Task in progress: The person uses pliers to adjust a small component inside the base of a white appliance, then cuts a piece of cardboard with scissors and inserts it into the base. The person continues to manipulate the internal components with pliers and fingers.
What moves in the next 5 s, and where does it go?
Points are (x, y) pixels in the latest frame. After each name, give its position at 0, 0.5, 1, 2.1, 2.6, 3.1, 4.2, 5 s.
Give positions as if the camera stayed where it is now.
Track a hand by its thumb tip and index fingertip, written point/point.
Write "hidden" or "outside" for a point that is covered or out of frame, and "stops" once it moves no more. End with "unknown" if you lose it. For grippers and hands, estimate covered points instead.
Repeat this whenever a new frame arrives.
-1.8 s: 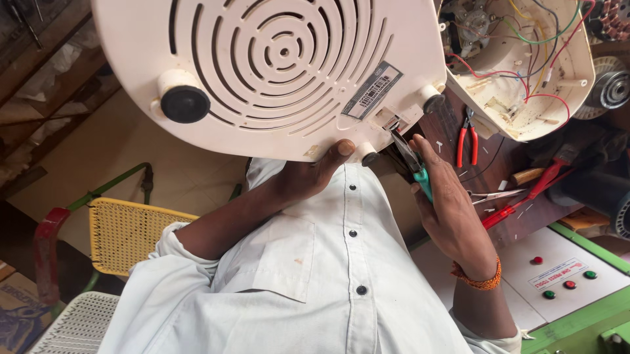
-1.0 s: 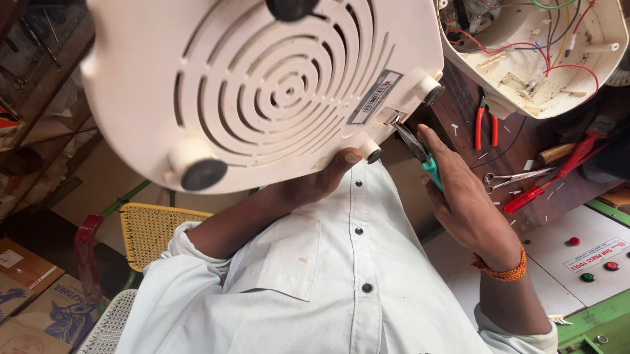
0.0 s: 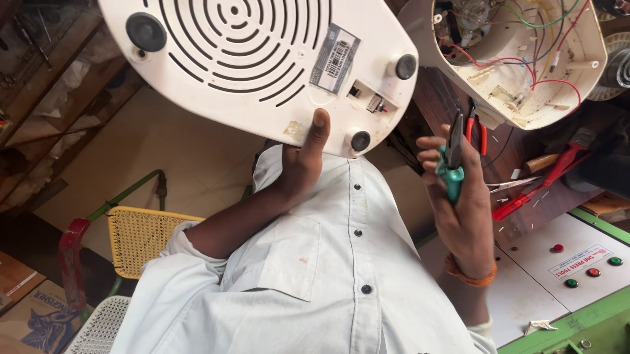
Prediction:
white vented appliance base cover: (261, 44) (274, 47) (292, 52) (292, 51) (293, 39) (261, 40) outside outside
teal-handled pliers: (453, 165) (389, 152) (386, 161) (478, 180) (411, 163) (386, 144) (467, 142) (409, 148)
left hand: (324, 119)/(331, 103) (325, 120)/(337, 122) (315, 114)/(332, 107) (287, 86)/(295, 69) (297, 94)/(307, 98) (283, 96)/(292, 81) (236, 53)/(227, 23) (206, 65)/(184, 35)
right hand: (429, 173)/(445, 129) (379, 152)/(385, 121) (390, 160)/(380, 136) (451, 175)/(473, 148) (399, 173)/(415, 128) (383, 167)/(379, 129) (457, 141)/(447, 122) (399, 179)/(404, 133)

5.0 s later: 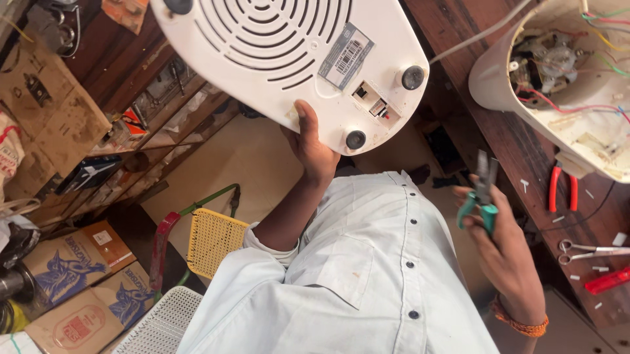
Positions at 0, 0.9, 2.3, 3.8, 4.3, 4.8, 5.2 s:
white vented appliance base cover: (290, 41) (299, 76) (305, 78) (317, 94) (338, 89) (342, 93) (332, 86)
teal-handled pliers: (482, 195) (420, 135) (404, 119) (462, 174) (442, 171) (512, 187) (546, 207)
left hand: (309, 106)/(296, 84) (332, 116)/(327, 98) (323, 103)/(325, 89) (326, 127)/(316, 106) (333, 124)/(332, 104) (323, 129)/(326, 109) (321, 122)/(325, 101)
right hand: (469, 223)/(477, 180) (443, 152)/(437, 119) (419, 123)/(407, 91) (446, 186)/(446, 154) (424, 170)/(441, 137) (492, 185)/(498, 169) (533, 196)/(567, 188)

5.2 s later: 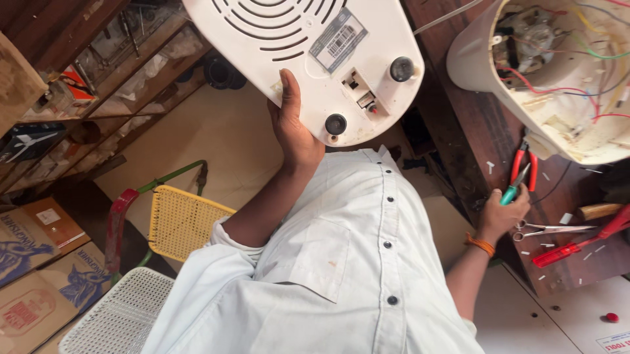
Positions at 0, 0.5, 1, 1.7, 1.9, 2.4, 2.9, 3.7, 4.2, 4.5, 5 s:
white vented appliance base cover: (300, 37) (302, 27) (279, 29) (270, 53) (276, 30) (215, 5) (251, 28) outside outside (578, 8) outside
teal-handled pliers: (513, 189) (540, 166) stops
left hand: (285, 81)/(292, 57) (332, 111)/(312, 79) (337, 102)/(338, 100) (339, 119)/(339, 121) (325, 107)/(313, 91) (218, 61)/(230, 33) (278, 62)/(256, 29) (297, 55)/(321, 33) (536, 11)/outside (554, 27)/outside outside
right hand: (501, 178)/(534, 170) (595, 158)/(595, 151) (408, 100)/(420, 96) (388, 91)/(394, 90) (407, 90)/(409, 102) (477, 148)/(461, 154) (519, 112)/(494, 127) (491, 182)/(472, 183) (496, 245)/(478, 238) (514, 247)/(499, 239) (504, 267)/(502, 263)

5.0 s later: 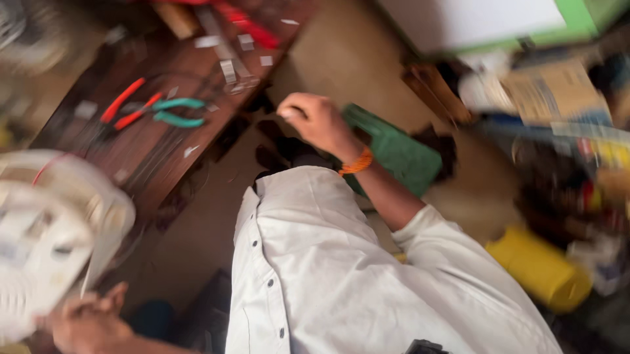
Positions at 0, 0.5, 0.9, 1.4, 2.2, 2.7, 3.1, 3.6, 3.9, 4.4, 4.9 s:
white vented appliance base cover: (34, 256) hidden hidden hidden outside stops
left hand: (49, 301)/(83, 283) (161, 218)/(178, 217) (85, 201)/(108, 190) (321, 129)/(314, 130) unknown
right hand: (286, 111)/(285, 110) (341, 171)/(340, 170) (369, 158)/(367, 157) (441, 139)/(437, 136) (436, 118)/(428, 115) (426, 91)/(418, 88) (372, 78)/(364, 77) (261, 150)/(256, 149) (215, 256)/(213, 252) (118, 303)/(120, 297) (174, 258)/(181, 254)

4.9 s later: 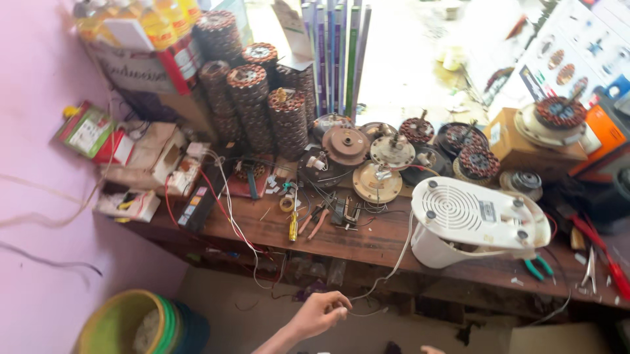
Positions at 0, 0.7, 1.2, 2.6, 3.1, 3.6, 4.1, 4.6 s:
brown cardboard sheet: hidden hidden hidden hidden (352, 338) outside outside outside
left hand: (346, 316)/(351, 311) (344, 274)/(347, 269) (344, 268)/(344, 264) (334, 249)/(333, 242) outside/(325, 346) outside/(429, 353) (520, 343)/(520, 346) (581, 289)/(572, 283)
right hand: (416, 322)/(413, 328) (440, 314)/(430, 315) (388, 241)/(388, 247) (394, 243)/(390, 243) (382, 294)/(385, 287) outside outside (590, 286)/(599, 281)

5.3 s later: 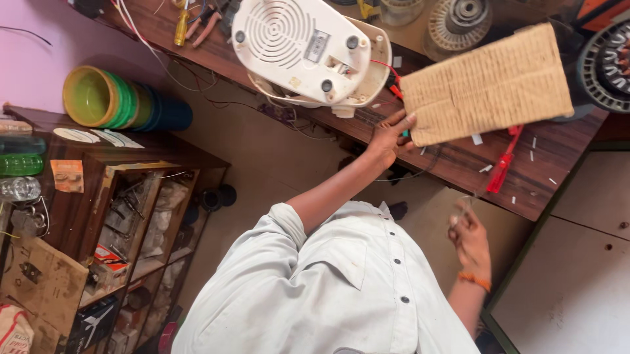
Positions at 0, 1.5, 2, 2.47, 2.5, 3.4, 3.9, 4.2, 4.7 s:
steel scissors: (467, 208) (448, 176) (455, 175) (455, 162) (456, 161) (502, 162) (522, 184) (505, 148) (500, 127)
brown cardboard sheet: (486, 86) (524, 133) (533, 155) (515, 150) (520, 153) (569, 140) (591, 136) (519, 133) (525, 124)
left hand: (422, 106)/(421, 96) (466, 123)/(467, 120) (481, 135)/(485, 131) (463, 133)/(466, 128) (465, 129)/(469, 124) (533, 119)/(516, 117) (513, 144)/(493, 143) (482, 116)/(470, 119) (513, 95)/(508, 97)
right hand: (443, 207)/(454, 190) (416, 197)/(414, 188) (418, 183)/(411, 173) (427, 179)/(408, 164) (430, 180)/(407, 163) (479, 201)/(462, 174) (585, 246)/(503, 196) (568, 211)/(482, 178) (505, 177)/(455, 141)

